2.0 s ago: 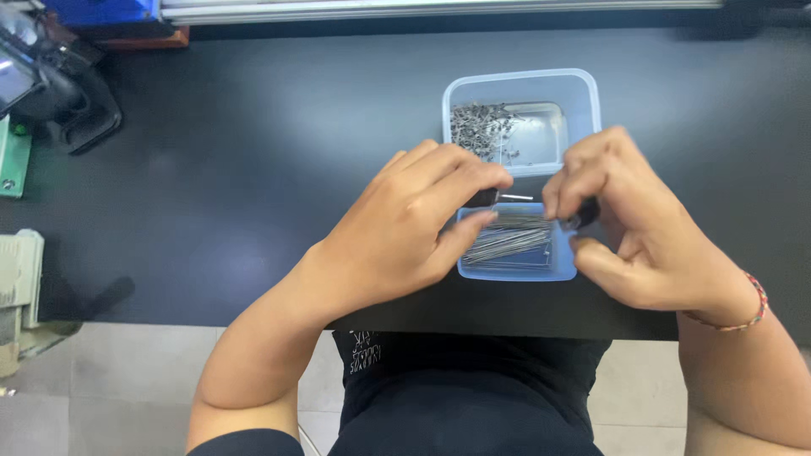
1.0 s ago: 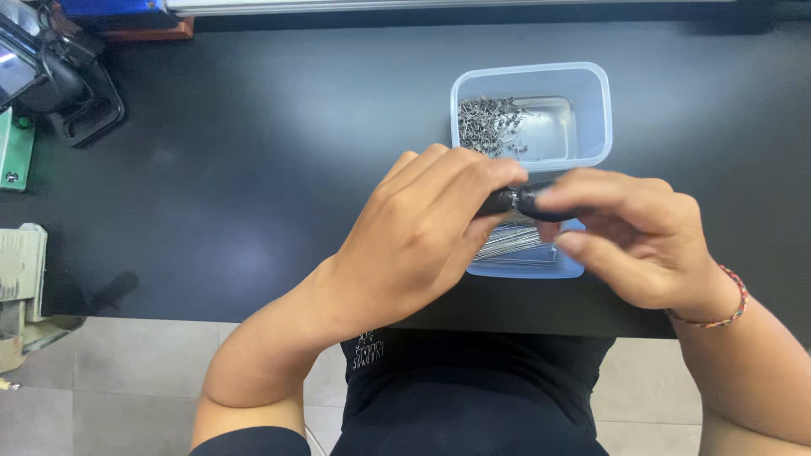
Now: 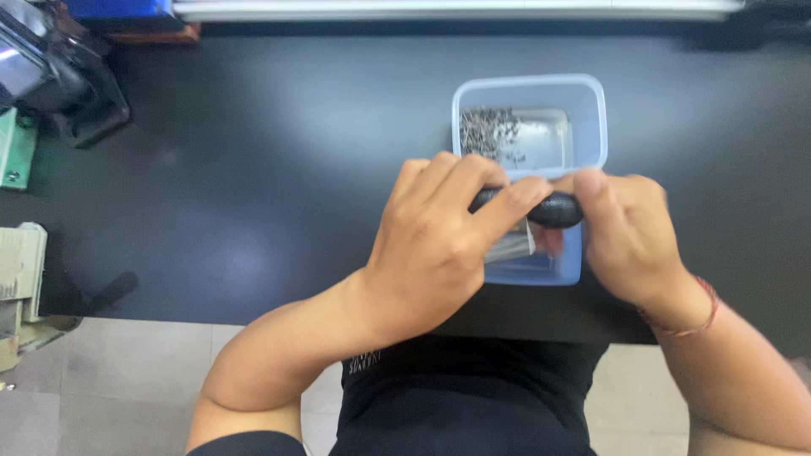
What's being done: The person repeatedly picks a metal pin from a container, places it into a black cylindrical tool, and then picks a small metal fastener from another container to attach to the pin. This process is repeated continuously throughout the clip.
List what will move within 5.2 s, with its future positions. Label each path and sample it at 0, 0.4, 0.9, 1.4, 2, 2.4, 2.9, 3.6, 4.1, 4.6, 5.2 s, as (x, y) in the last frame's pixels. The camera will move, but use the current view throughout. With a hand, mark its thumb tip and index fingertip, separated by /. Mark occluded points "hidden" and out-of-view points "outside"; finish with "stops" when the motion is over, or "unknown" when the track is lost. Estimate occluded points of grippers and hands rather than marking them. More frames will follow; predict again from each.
black handle tool with metal rod tip: (484, 199) (491, 200) (482, 202) (512, 203) (445, 131) (473, 179) (501, 242) (506, 205) (503, 198) (508, 205) (505, 205)
black oval winding handle with hole: (555, 209) (566, 212) (563, 215) (564, 209) hidden hidden hidden (630, 204) (579, 195) (551, 199) (552, 198)
thin metal pin: (528, 236) (531, 232) (529, 226) (529, 208) hidden hidden hidden hidden hidden hidden hidden
thin metal pin: hidden hidden hidden hidden hidden hidden (555, 227) hidden hidden hidden (521, 205)
left hand: (484, 196)/(538, 188) (495, 192)/(548, 193) (491, 200)/(544, 194) (477, 185)/(539, 133) (440, 138)/(465, 99) (475, 196)/(506, 159) (530, 282)/(534, 236) (516, 224)/(530, 194) (498, 199)/(514, 185) (502, 204)/(524, 186) (498, 210)/(518, 183)
right hand: (586, 177)/(555, 208) (590, 159)/(570, 265) (593, 175)/(569, 264) (543, 233)/(562, 188) (555, 253)/(542, 265) (553, 242)/(557, 260) (579, 245)/(543, 239) (604, 226)/(592, 184) (586, 207)/(581, 190) (576, 217)/(546, 218) (575, 202)/(544, 215)

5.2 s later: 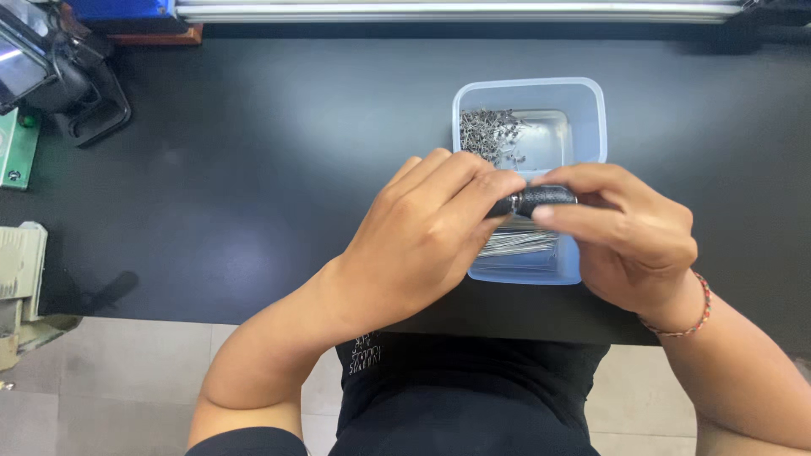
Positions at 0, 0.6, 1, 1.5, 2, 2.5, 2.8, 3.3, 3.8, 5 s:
black handle tool with metal rod tip: (501, 206) (497, 210) (477, 203) (479, 200) (478, 201) (477, 197) (512, 208) (435, 136) (477, 193) (496, 207)
black oval winding handle with hole: (546, 200) (552, 213) (549, 210) (552, 208) (554, 210) (552, 210) (554, 208) hidden hidden (596, 205)
thin metal pin: (516, 206) (534, 237) (520, 250) (522, 237) (524, 227) (522, 221) (522, 206) hidden hidden hidden
left hand: (494, 212)/(513, 185) (486, 224)/(508, 180) (475, 194)/(534, 186) (463, 196)/(536, 185) (467, 197)/(535, 190) (480, 198)/(535, 188) (479, 177)/(545, 143) (436, 154)/(454, 97) (482, 211)/(506, 170) (495, 216)/(510, 193)
right hand: (569, 204)/(539, 217) (585, 239)/(552, 201) (585, 175)/(541, 256) (576, 165)/(560, 258) (581, 169)/(561, 262) (579, 170)/(560, 261) (535, 227)/(552, 188) (505, 257)/(531, 246) (539, 242)/(554, 256) (593, 226)/(577, 206)

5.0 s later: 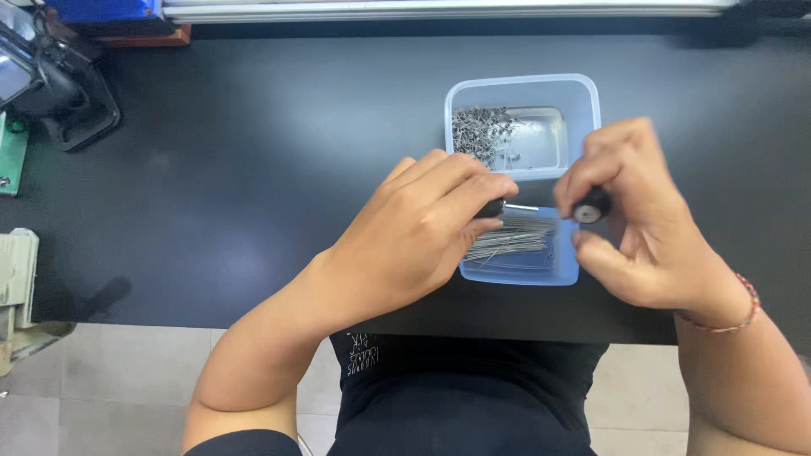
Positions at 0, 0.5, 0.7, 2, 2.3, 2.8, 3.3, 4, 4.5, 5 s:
black handle tool with metal rod tip: (490, 208) (483, 197) (490, 206) (471, 199) (499, 207) (498, 209) (476, 181) (449, 145) (484, 253) (497, 240)
black oval winding handle with hole: (592, 205) (557, 198) (533, 204) (542, 207) (543, 207) (543, 209) (548, 209) hidden hidden (609, 206)
thin metal pin: hidden hidden (504, 205) (514, 238) (513, 213) (510, 215) hidden hidden hidden hidden
thin metal pin: hidden hidden hidden hidden hidden hidden hidden hidden (526, 259) (533, 212)
left hand: (490, 217)/(504, 194) (481, 200)/(493, 180) (487, 215)/(502, 189) (456, 189)/(523, 183) (485, 185)/(531, 138) (479, 185)/(533, 141) (482, 180)/(539, 149) (445, 151)/(462, 118) (506, 284)/(517, 247) (512, 260)/(535, 236)
right hand: (588, 227)/(572, 207) (560, 219)/(574, 193) (536, 228)/(542, 204) (569, 165)/(550, 255) (573, 190)/(563, 262) (576, 184)/(565, 269) (531, 231)/(551, 187) (549, 250)/(539, 262) (544, 247)/(540, 258) (547, 210)/(534, 220)

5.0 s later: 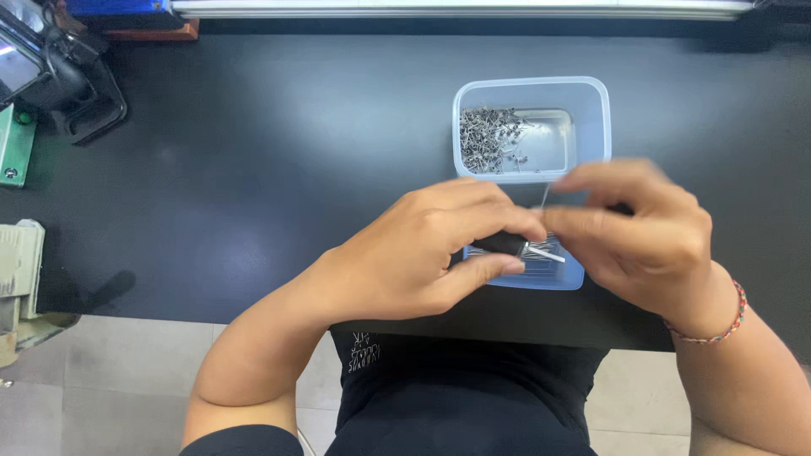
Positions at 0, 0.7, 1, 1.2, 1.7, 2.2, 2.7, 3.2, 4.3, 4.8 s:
black handle tool with metal rod tip: (502, 243) (496, 207) (499, 214) (501, 210) (477, 200) (483, 205) (481, 205) (484, 205) (455, 184) (472, 214)
black oval winding handle with hole: (617, 210) (539, 205) (544, 213) (560, 209) (551, 207) (555, 214) (553, 215) (556, 216) hidden (647, 231)
thin metal pin: (539, 215) (522, 213) (514, 213) (536, 251) (533, 243) (530, 235) (528, 222) hidden hidden hidden
left hand: (517, 264)/(541, 240) (489, 204)/(509, 187) (498, 213)/(512, 197) (511, 215)/(511, 186) (494, 194)/(525, 182) (484, 194)/(528, 191) (480, 193)/(528, 193) (471, 199)/(535, 192) (453, 194)/(482, 152) (483, 235)/(503, 200)
right hand: (553, 213)/(540, 223) (552, 217)/(555, 204) (585, 233)/(545, 220) (572, 222)/(548, 189) (561, 267)/(581, 172) (589, 190)/(549, 190) (592, 191)/(542, 192) (594, 185)/(552, 245) (529, 246)/(564, 261) (574, 229)/(587, 232)

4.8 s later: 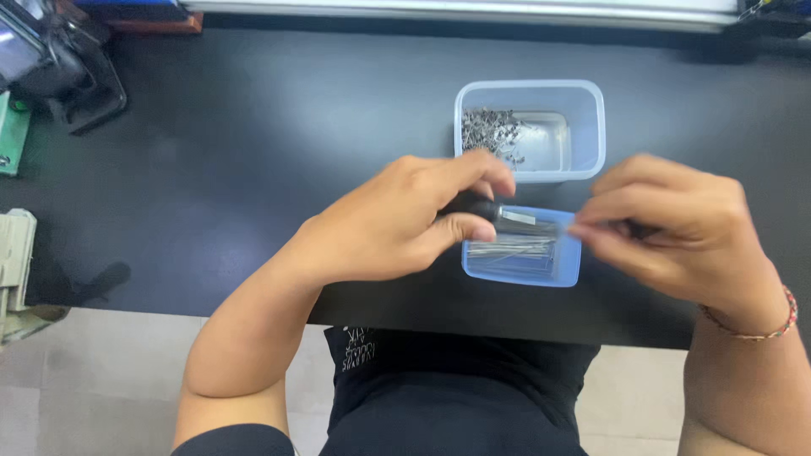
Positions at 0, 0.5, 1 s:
black handle tool with metal rod tip: (474, 209) (500, 238) (502, 209)
black oval winding handle with hole: (637, 229) (614, 222) (593, 216)
thin metal pin: (558, 229) (537, 230) hidden
left hand: (485, 229)/(504, 196) (515, 267)/(528, 238) (493, 208)/(510, 197)
right hand: (569, 227)/(582, 229) (561, 210)/(553, 217) (584, 232)/(586, 227)

